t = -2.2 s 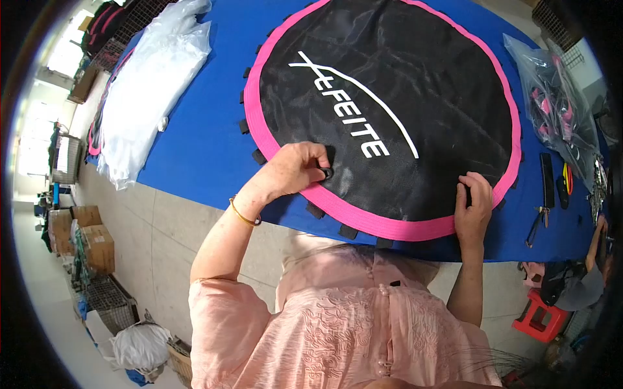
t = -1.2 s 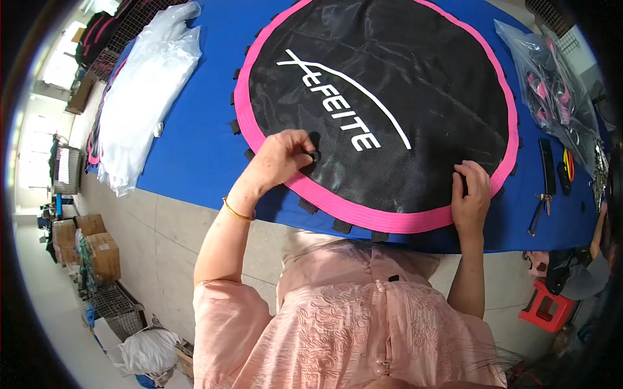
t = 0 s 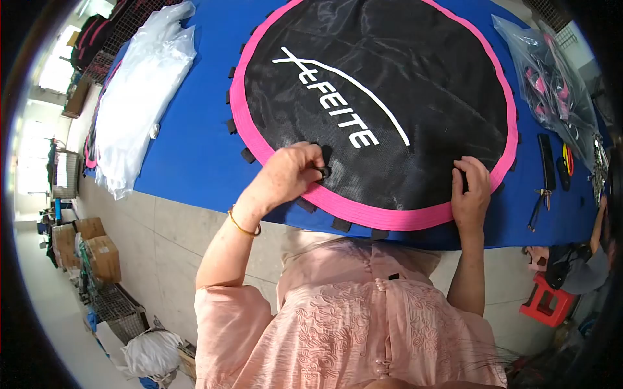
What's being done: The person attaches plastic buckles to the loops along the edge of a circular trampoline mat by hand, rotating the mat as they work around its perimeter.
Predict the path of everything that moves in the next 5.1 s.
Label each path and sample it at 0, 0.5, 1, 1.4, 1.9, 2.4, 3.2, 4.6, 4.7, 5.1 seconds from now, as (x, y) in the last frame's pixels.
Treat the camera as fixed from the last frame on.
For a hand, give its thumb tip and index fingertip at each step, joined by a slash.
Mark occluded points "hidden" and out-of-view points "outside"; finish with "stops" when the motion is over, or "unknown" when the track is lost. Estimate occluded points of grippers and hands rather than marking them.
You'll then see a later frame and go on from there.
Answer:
small black ring-ended tool: (324, 171) (299, 105) (315, 119) (335, 160) (333, 173) (338, 178) (402, 202) (416, 200) (414, 198) (406, 171)
left hand: (315, 175)/(317, 166) (295, 110)/(290, 103) (307, 124)/(304, 116) (327, 165)/(326, 155) (324, 179)/(324, 168) (329, 183)/(330, 173) (392, 202)/(396, 196) (407, 202)/(411, 196) (404, 201)/(409, 194) (397, 173)/(399, 165)

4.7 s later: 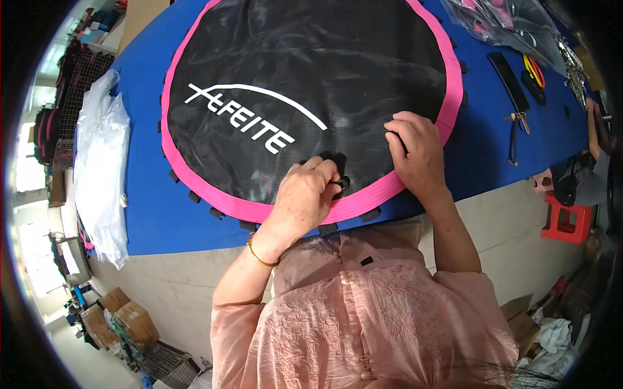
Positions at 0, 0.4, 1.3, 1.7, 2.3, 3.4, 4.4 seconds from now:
small black ring-ended tool: (343, 182) (324, 158) (329, 151) (315, 181) (322, 189) (339, 121) (307, 136)
left hand: (334, 188)/(334, 180) (315, 164)/(314, 156) (322, 157)/(319, 147) (309, 188)/(307, 179) (315, 196)/(314, 189) (335, 126)/(328, 117) (303, 143)/(297, 133)

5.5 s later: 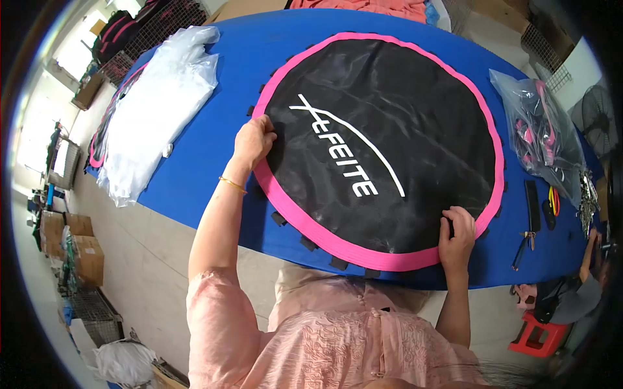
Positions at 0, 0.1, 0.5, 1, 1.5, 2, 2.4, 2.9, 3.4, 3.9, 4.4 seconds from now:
small black ring-ended tool: (274, 133) (274, 130) (282, 147) (284, 153) (284, 156) (280, 129) (294, 137) (313, 160) (293, 171) stops
left hand: (274, 139)/(271, 133) (272, 133)/(268, 128) (278, 151)/(274, 143) (280, 157)/(277, 148) (279, 159)/(275, 152) (279, 134)/(276, 127) (291, 141)/(288, 134) (308, 164)/(304, 156) (288, 173)/(285, 169) stops
right hand: (446, 218)/(447, 213) (446, 219)/(447, 213) (446, 219)/(447, 214) (447, 219)/(448, 214) (447, 219)/(448, 214) (447, 219)/(448, 213) (447, 220)/(449, 214) (447, 220)/(449, 214) (446, 221)/(448, 217) (409, 262)/(422, 240) (406, 279)/(410, 256)

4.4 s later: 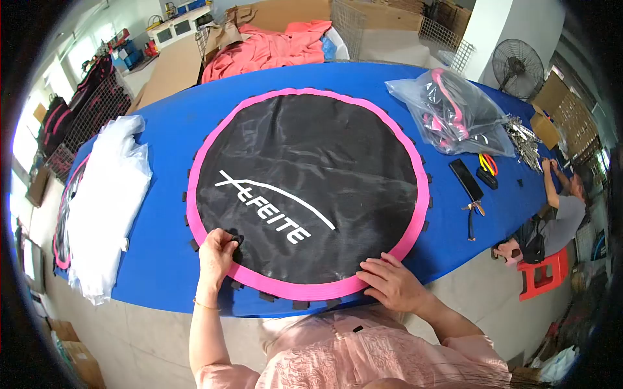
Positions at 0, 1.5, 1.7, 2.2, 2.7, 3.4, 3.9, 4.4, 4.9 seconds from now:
round black trampoline mat with pink trim: (307, 185) (279, 185) (278, 188) stops
small black ring-ended tool: (237, 239) (288, 269) (254, 262) (237, 255) (233, 253) (235, 253) (267, 264) (275, 253) (270, 235)
left hand: (234, 245)/(227, 242) (289, 274)/(284, 271) (254, 266)/(249, 263) (236, 259)/(231, 254) (232, 258)/(227, 255) (233, 258)/(229, 254) (262, 268)/(261, 264) (270, 261)/(268, 255) (270, 240)/(266, 239)
right hand: (367, 294)/(360, 274) (400, 214)/(390, 204) (368, 227)/(362, 216) (362, 232)/(356, 221) stops

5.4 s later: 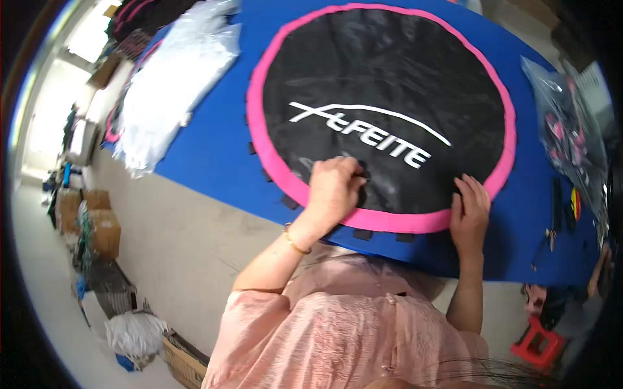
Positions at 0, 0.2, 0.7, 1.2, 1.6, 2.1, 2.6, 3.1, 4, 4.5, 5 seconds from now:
small black ring-ended tool: (363, 174) (388, 194) (404, 205) (398, 185) (351, 153) (340, 176) (340, 178) (320, 166) (422, 204) (417, 205) (405, 194)
left hand: (357, 181)/(355, 175) (378, 199)/(379, 193) (396, 208)/(398, 203) (392, 185)/(393, 180) (349, 156)/(346, 150) (335, 181)/(331, 174) (335, 182)/(333, 175) (315, 170)/(310, 164) (415, 206)/(418, 201) (411, 206)/(413, 200) (398, 196)/(400, 188)

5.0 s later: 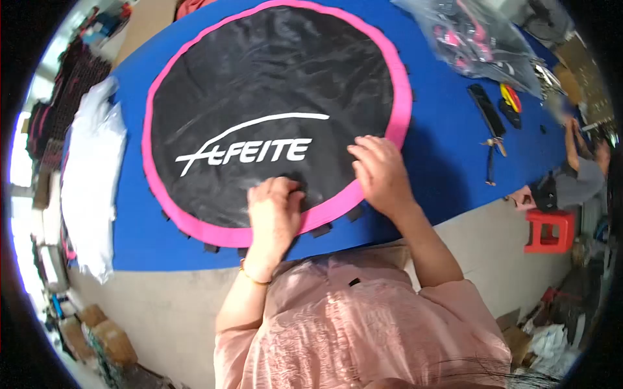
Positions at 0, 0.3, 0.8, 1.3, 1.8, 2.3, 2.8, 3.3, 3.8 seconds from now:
small black ring-ended tool: (301, 190) (286, 179) (271, 173) (287, 194) (322, 192) (264, 196) (253, 199) (218, 205) (203, 202)
left hand: (296, 194)/(293, 187) (282, 183)/(278, 178) (269, 177)/(263, 174) (285, 199)/(280, 193) (317, 197)/(316, 192) (262, 201)/(255, 196) (252, 205)/(245, 201) (219, 212)/(211, 209) (205, 207)/(198, 204)
right hand: (358, 163)/(354, 148) (359, 162)/(354, 148) (360, 162)/(355, 148) (360, 162)/(355, 148) (360, 161)/(354, 148) (360, 162)/(354, 148) (353, 170)/(349, 150) (307, 239)/(292, 213) (365, 223)/(348, 204)

